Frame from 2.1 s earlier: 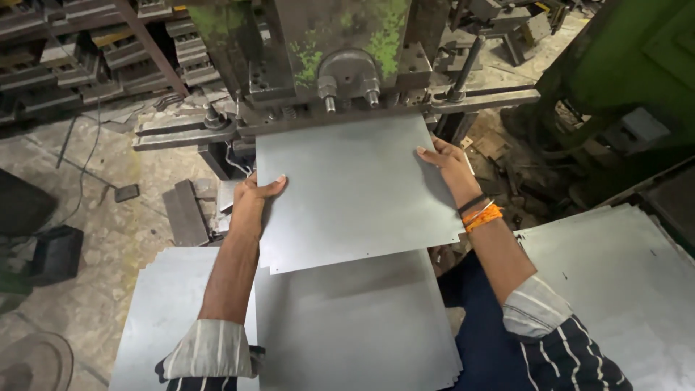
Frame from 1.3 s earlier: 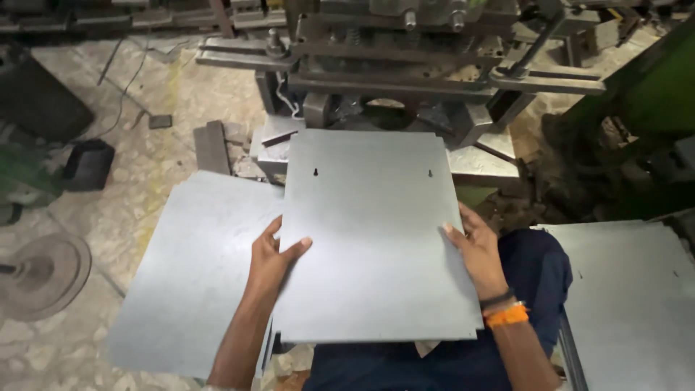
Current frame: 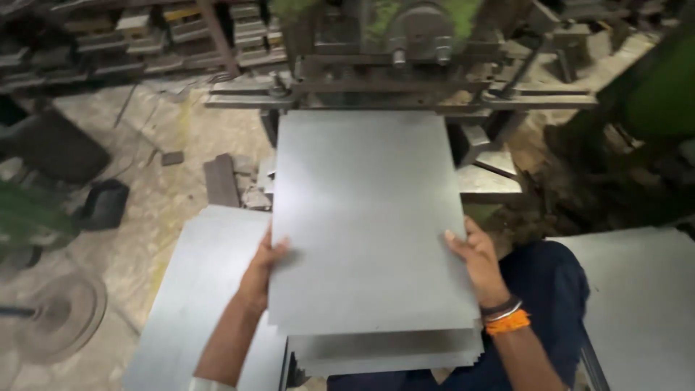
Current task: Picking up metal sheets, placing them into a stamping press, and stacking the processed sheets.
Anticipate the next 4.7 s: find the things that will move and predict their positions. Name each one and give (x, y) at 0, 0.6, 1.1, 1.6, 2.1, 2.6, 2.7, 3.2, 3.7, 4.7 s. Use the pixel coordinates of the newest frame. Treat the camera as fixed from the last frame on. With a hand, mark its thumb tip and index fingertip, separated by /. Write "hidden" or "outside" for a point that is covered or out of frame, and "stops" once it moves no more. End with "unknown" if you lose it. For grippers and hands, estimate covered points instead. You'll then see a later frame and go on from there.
grey metal sheet: (369, 217) (413, 161) (410, 156) (411, 164) (398, 267) (338, 265) stops
grey metal sheet: (201, 299) (201, 299) (201, 299) (201, 299) (201, 299) (201, 299) (225, 312) (199, 305) (198, 309) (196, 271)
left hand: (285, 247)/(272, 218) (346, 156)/(332, 142) (342, 152)/(332, 143) (339, 155)/(330, 146) (338, 279)/(319, 254) (212, 276)/(182, 271) (186, 294)/(147, 309) (137, 287)/(125, 316) (215, 264)/(184, 252) (134, 252)/(139, 262)
right hand: (445, 231)/(447, 219) (472, 153)/(475, 141) (465, 151)/(468, 138) (461, 145)/(468, 131) (462, 266)/(473, 232) (369, 236)/(373, 215) (354, 247)/(356, 228) (344, 272)/(338, 261) (297, 307)/(289, 301) (310, 278)/(303, 261)

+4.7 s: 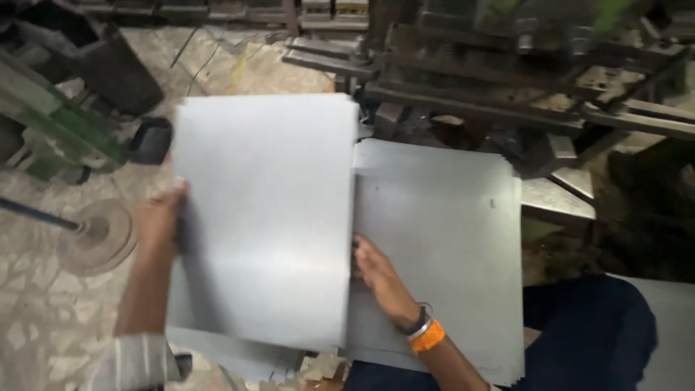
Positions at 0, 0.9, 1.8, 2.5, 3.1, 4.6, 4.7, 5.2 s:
grey metal sheet: (264, 223) (476, 178) (467, 145) (465, 147) (421, 248) (427, 299) stops
grey metal sheet: (244, 356) (244, 356) (244, 356) (244, 356) (244, 356) (338, 228) (397, 226) (480, 177)
left hand: (181, 191)/(183, 203) (385, 167)/(382, 153) (400, 129)/(389, 129) (399, 125)/(388, 120) (365, 254)/(318, 223) (250, 171)/(250, 191) (305, 186)/(310, 192) (403, 162)/(393, 138)
right hand: (360, 252)/(350, 234) (555, 175)/(558, 161) (537, 134)/(539, 128) (536, 131)/(539, 124) (477, 248)/(526, 223) (436, 269)/(429, 250) (469, 262)/(475, 237) (545, 168)/(546, 152)

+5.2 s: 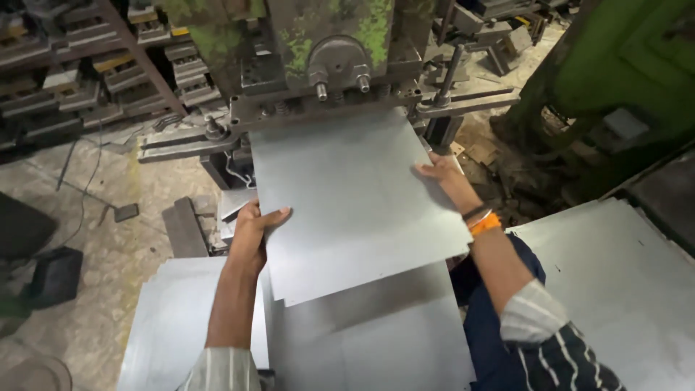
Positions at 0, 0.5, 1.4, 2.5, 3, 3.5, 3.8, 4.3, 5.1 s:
grey metal sheet: (353, 201) (345, 187) (332, 192) (266, 323) (323, 369) stops
grey metal sheet: (179, 320) (179, 320) (179, 320) (179, 320) outside (296, 282) (348, 227) (349, 191) (354, 188)
left hand: (287, 210)/(275, 190) (277, 181)/(266, 169) (271, 178)/(261, 168) (241, 278)/(250, 276) (57, 381)/outside (188, 294)/(208, 292) (288, 257)/(263, 232) (288, 187)/(278, 180) (290, 186)/(281, 179)
right hand: (415, 170)/(413, 155) (407, 154)/(406, 142) (397, 151)/(399, 137) (367, 257)/(388, 220) (237, 329)/(221, 310) (375, 273)/(377, 252) (420, 194)/(418, 178) (421, 147)/(422, 137) (409, 150)/(413, 151)

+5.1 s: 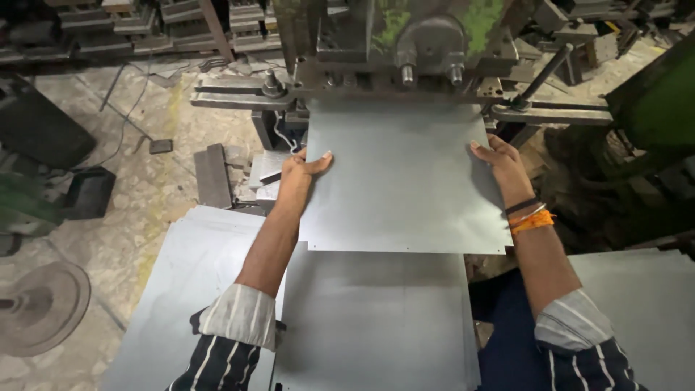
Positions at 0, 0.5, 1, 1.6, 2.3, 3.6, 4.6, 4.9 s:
grey metal sheet: (400, 174) (402, 183) (378, 282) (377, 264) stops
grey metal sheet: (190, 288) (190, 288) (190, 288) (169, 338) (179, 322) (155, 307) (176, 319) (178, 308)
left hand: (334, 158)/(325, 149) (334, 173)/(326, 162) (304, 299)/(283, 270) (204, 278)/(166, 274) (197, 265)/(150, 268) (142, 247)/(102, 234) (168, 249)/(145, 245) (170, 224)/(155, 229)
right hand: (466, 147)/(469, 148) (477, 155)/(481, 142) (449, 272)/(460, 246) (254, 297)/(242, 276) (248, 296)/(242, 284) (254, 288)/(250, 273) (248, 367)/(243, 318) (250, 368)/(240, 318)

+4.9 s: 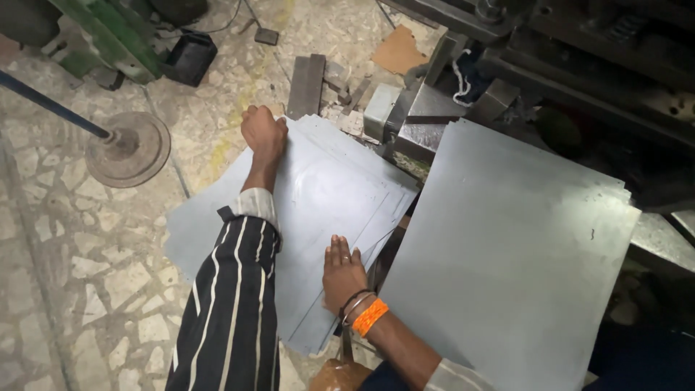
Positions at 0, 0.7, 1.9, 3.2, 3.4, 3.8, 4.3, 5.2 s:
grey metal sheet: (293, 223) (293, 225) (231, 194) (589, 170) (593, 171) (627, 181) (587, 180) (464, 307)
grey metal sheet: hidden hidden (360, 226) (360, 226) (360, 226) (360, 226) (360, 226) (249, 215)
left hand: (284, 122)/(269, 120) (279, 111)/(266, 114) (217, 89)/(193, 114) (520, 128)/(504, 112) (527, 125)/(510, 109) (529, 123)/(511, 113) (508, 144)/(494, 128) (226, 167)/(180, 168)
right hand: (326, 301)/(330, 249) (330, 292)/(328, 251) (367, 255)/(364, 228) (683, 174)/(686, 163) (688, 178)/(693, 164) outside (680, 196)/(690, 190) (444, 244)/(457, 214)

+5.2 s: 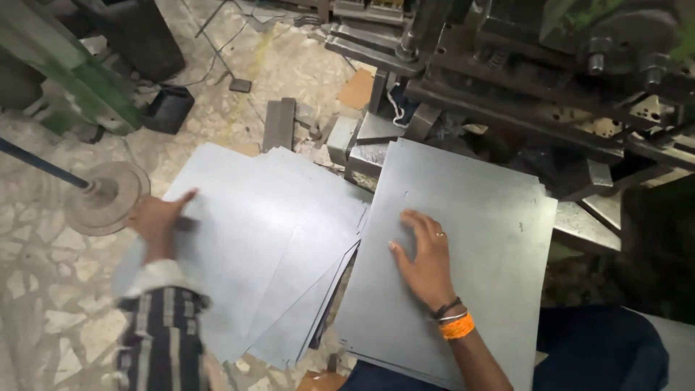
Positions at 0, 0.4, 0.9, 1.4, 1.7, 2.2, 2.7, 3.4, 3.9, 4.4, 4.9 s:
grey metal sheet: (223, 244) (273, 210) (543, 236) (557, 193) (537, 184) (535, 173) (521, 177) (497, 269) (464, 271) stops
grey metal sheet: (309, 250) (309, 250) (309, 250) (309, 250) (309, 250) (309, 250) (309, 250) (309, 250) (261, 252) (231, 221) (513, 262)
left hand: (201, 202)/(156, 208) (184, 150)/(183, 172) (386, 208)/(388, 177) (444, 148)/(434, 133) (435, 128)/(428, 115) (431, 127)/(424, 114) (433, 125)/(427, 114) (398, 233)/(380, 200) (300, 203)/(264, 187) (185, 159)/(158, 195) (373, 198)/(369, 185)
right hand: (393, 246)/(400, 218) (386, 266)/(385, 239) (577, 256)/(582, 240) (607, 186)/(608, 169) (596, 178)/(600, 162) (589, 176)/(592, 163) (582, 177)/(583, 167) (533, 284)/(562, 261) (410, 248)/(424, 217) (389, 270)/(384, 250) (532, 266)/(538, 246)

